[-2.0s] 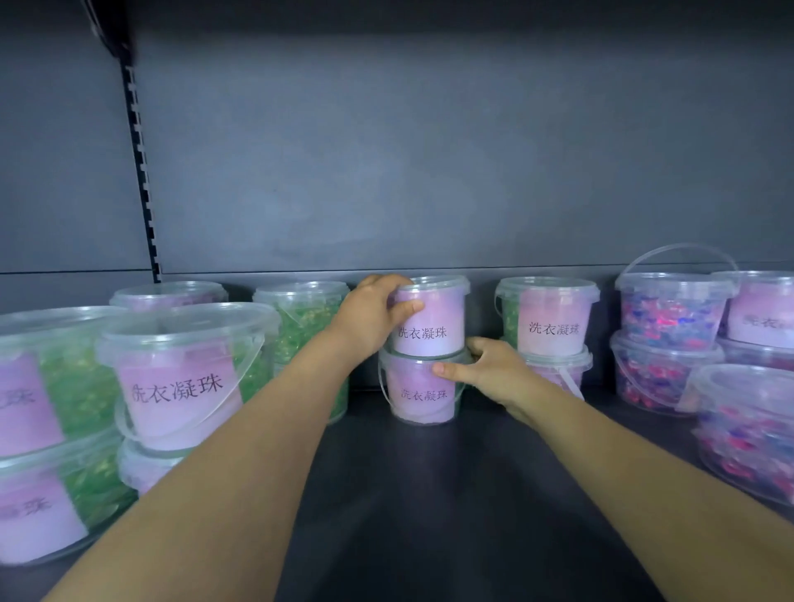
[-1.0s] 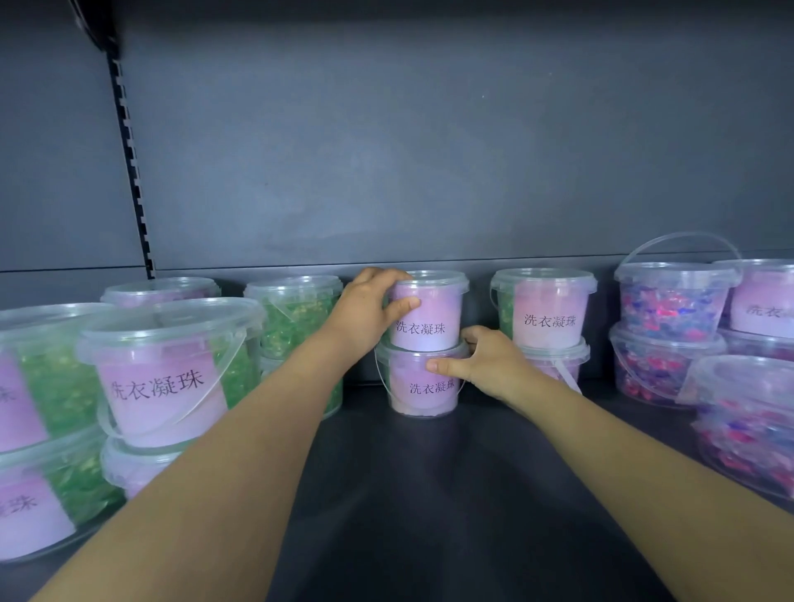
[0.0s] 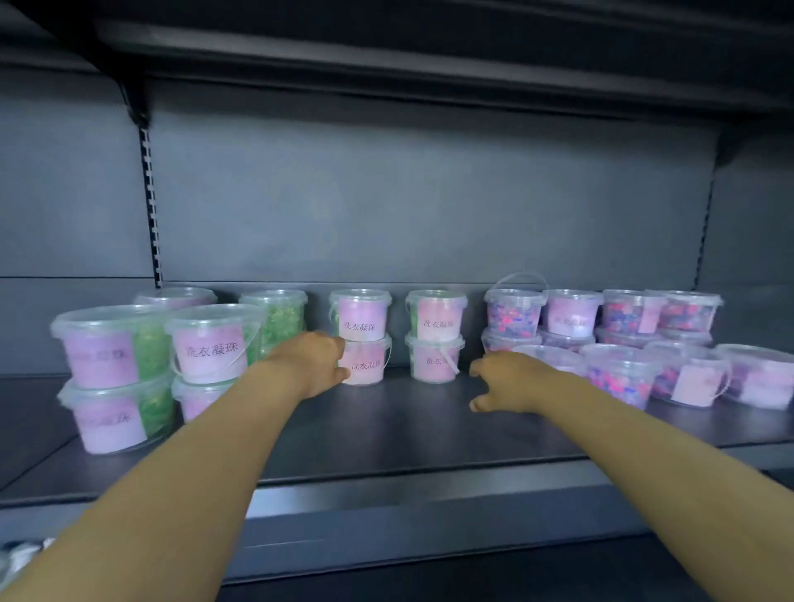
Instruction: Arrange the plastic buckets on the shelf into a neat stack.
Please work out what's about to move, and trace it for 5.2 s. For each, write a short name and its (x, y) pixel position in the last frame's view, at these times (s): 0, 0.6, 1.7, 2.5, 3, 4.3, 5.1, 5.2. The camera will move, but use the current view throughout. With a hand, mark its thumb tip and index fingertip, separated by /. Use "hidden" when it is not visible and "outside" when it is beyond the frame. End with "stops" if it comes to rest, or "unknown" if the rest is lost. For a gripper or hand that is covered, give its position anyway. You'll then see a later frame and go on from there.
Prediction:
green pod bucket with pink label: (114, 346) (114, 346) (114, 346) (114, 346) (114, 346) (76, 357) (149, 382) (197, 371)
green pod bucket with pink label: (122, 413) (122, 413) (122, 413) (122, 413) (116, 414) (93, 433) (182, 508) (226, 492)
green pod bucket with pink label: (215, 343) (215, 343) (215, 343) (215, 343) (215, 343) (179, 355) (358, 399) (390, 392)
green pod bucket with pink label: (205, 397) (205, 397) (205, 397) (205, 397) (193, 409) (130, 431) outside (338, 580)
left hand: (346, 365)/(336, 352) (628, 518)/(545, 459) outside outside (102, 416)/(103, 373) (83, 426)/(74, 373) (168, 514)/(135, 409) (221, 493)/(184, 400)
right hand: (467, 402)/(474, 375) outside outside/(410, 599) (171, 427)/(223, 398) (179, 358)/(242, 342) (159, 406)/(190, 374) (339, 482)/(378, 438) (376, 468)/(410, 427)

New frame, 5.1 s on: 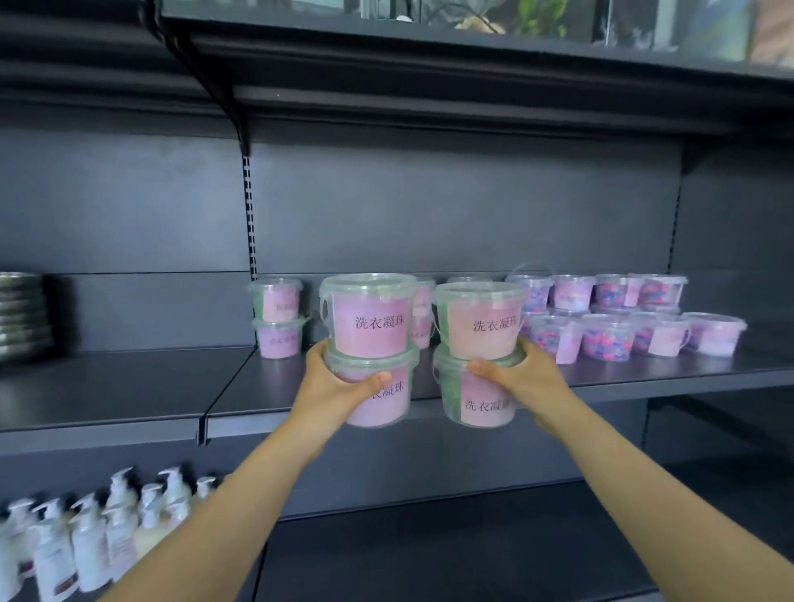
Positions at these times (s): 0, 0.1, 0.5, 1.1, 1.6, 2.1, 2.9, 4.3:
green pod bucket with pink label: (368, 315) (387, 311) (420, 301) (428, 309) stops
green pod bucket with pink label: (373, 389) (393, 382) (420, 356) (429, 353) stops
green pod bucket with pink label: (480, 319) (492, 318) (498, 306) stops
green pod bucket with pink label: (478, 390) (491, 386) (496, 362) (494, 346) stops
left hand: (390, 377)/(343, 336) (409, 370)/(365, 333) (432, 349)/(399, 317) (441, 345)/(411, 320) (438, 346)/(414, 321) (425, 363)/(406, 344) (301, 374)/(288, 361) (299, 279)/(299, 274)
right hand: (468, 364)/(488, 341) (482, 360)/(501, 337) (488, 339)/(503, 321) (489, 330)/(499, 316) (484, 338)/(486, 317) (501, 356)/(510, 338) (420, 376)/(426, 349) (342, 325)/(354, 317)

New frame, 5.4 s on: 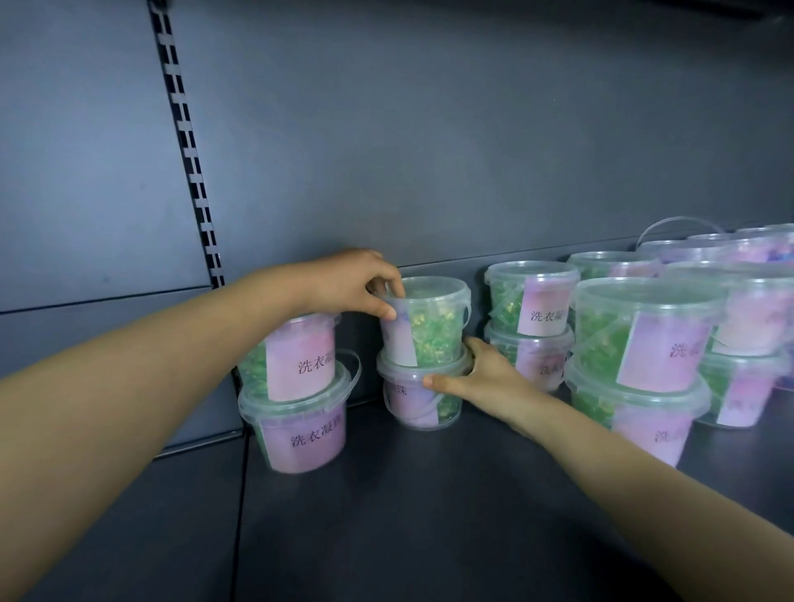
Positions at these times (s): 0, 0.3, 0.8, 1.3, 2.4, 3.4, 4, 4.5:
left hand: (395, 313)/(403, 295) (418, 319)/(418, 299) (412, 317)/(419, 293) (414, 320)/(418, 296) (428, 317)/(425, 291) (278, 351)/(269, 330) (276, 408)/(263, 367) (292, 393)/(277, 367)
right hand: (417, 385)/(436, 354) (401, 389)/(428, 352) (406, 393)/(439, 351) (395, 382)/(439, 351) (425, 391)/(432, 351) (451, 392)/(453, 350) (301, 340)/(304, 285) (267, 347)/(291, 312)

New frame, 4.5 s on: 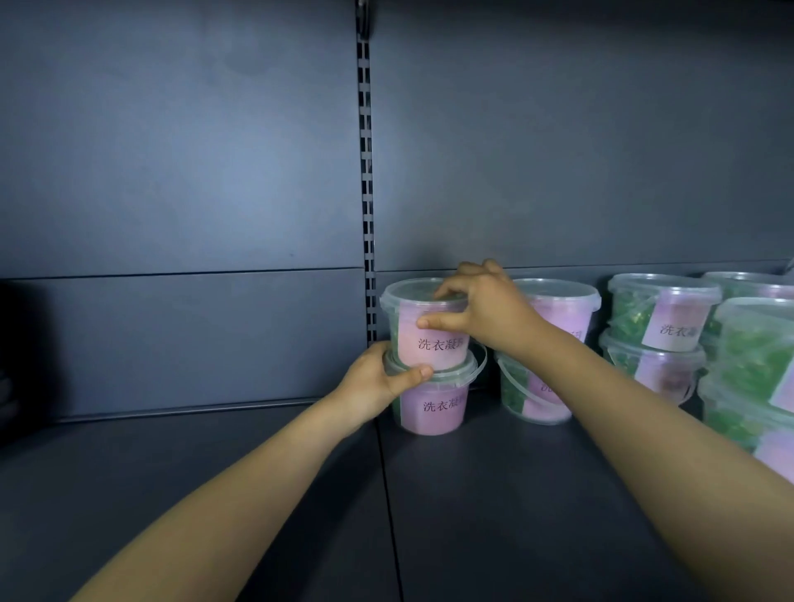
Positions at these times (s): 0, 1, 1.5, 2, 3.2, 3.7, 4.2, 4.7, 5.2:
left hand: (431, 364)/(416, 342) (430, 366)/(401, 347) (316, 496)/(298, 453) unknown
right hand: (417, 322)/(431, 296) (437, 316)/(434, 291) (522, 499)/(515, 430) unknown

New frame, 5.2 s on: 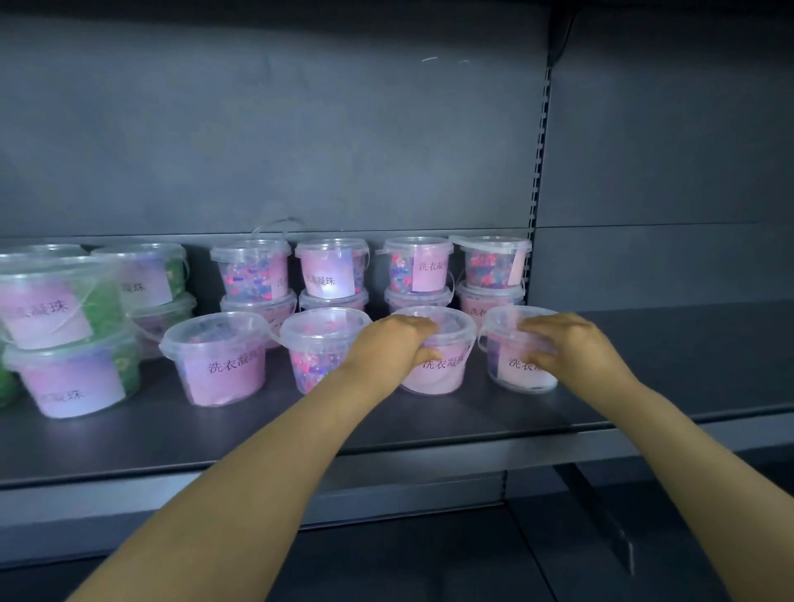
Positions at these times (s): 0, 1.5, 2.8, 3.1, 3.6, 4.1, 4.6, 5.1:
pink and blue pod bucket: (433, 350) (208, 295) (199, 294) (199, 294) (199, 295) (193, 295) (192, 286) (192, 286)
pink and blue pod bucket: (521, 349) (307, 285) (292, 277) (292, 277) (292, 277) (292, 277) (292, 277) (318, 289)
pink and blue pod bucket: (217, 359) (217, 359) (229, 368) stops
left hand: (438, 347)/(431, 324) (186, 310)/(193, 288) (234, 344)/(215, 315) (207, 345)/(216, 307) (222, 351)/(208, 314) (213, 357)/(199, 345) (167, 328)/(161, 316) (308, 267)/(302, 241)
right hand: (525, 357)/(518, 323) (320, 293)/(321, 253) (192, 296)/(198, 265) (197, 292)/(200, 263) (198, 293)/(202, 263) (209, 301)/(206, 259) (319, 365)/(334, 337) (348, 344)/(381, 337)

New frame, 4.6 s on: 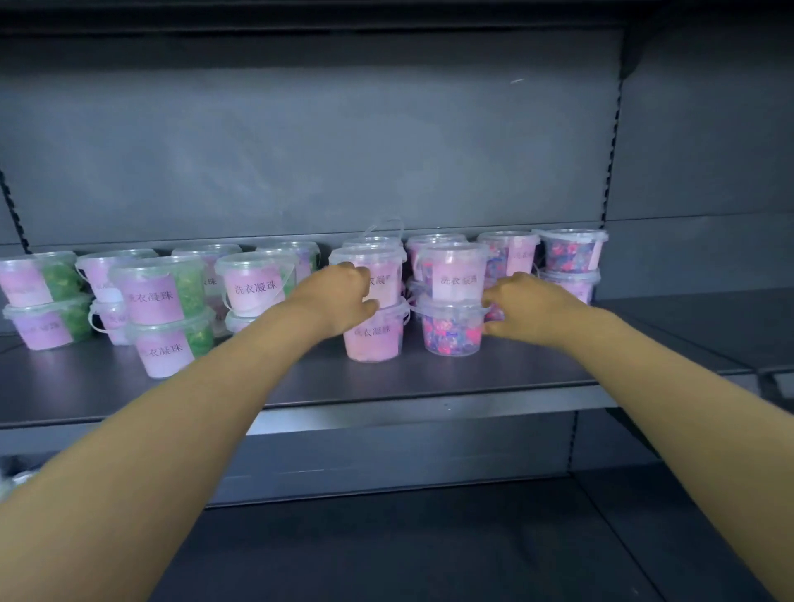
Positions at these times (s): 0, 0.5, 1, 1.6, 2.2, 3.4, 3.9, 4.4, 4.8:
pink and blue pod bucket: (453, 273) (463, 269) (460, 271) (463, 271) (474, 271) (463, 272) (459, 273) (453, 272) (452, 273)
pink and blue pod bucket: (452, 328) (452, 328) (454, 328) (455, 330) (468, 331) (457, 331) (453, 331) stops
left hand: (374, 295)/(360, 288) (454, 252)/(443, 234) (466, 262)/(457, 247) (470, 268)/(458, 247) (480, 266)/(470, 245) (461, 270)/(460, 250) (462, 269)/(455, 246) stops
right hand: (477, 322)/(480, 304) (482, 312)/(505, 307) (443, 311)/(466, 302) (444, 307)/(471, 298) (475, 312)/(473, 296) (462, 317)/(463, 298) (454, 323)/(463, 305) (458, 317)/(460, 300) (451, 318)/(459, 306)

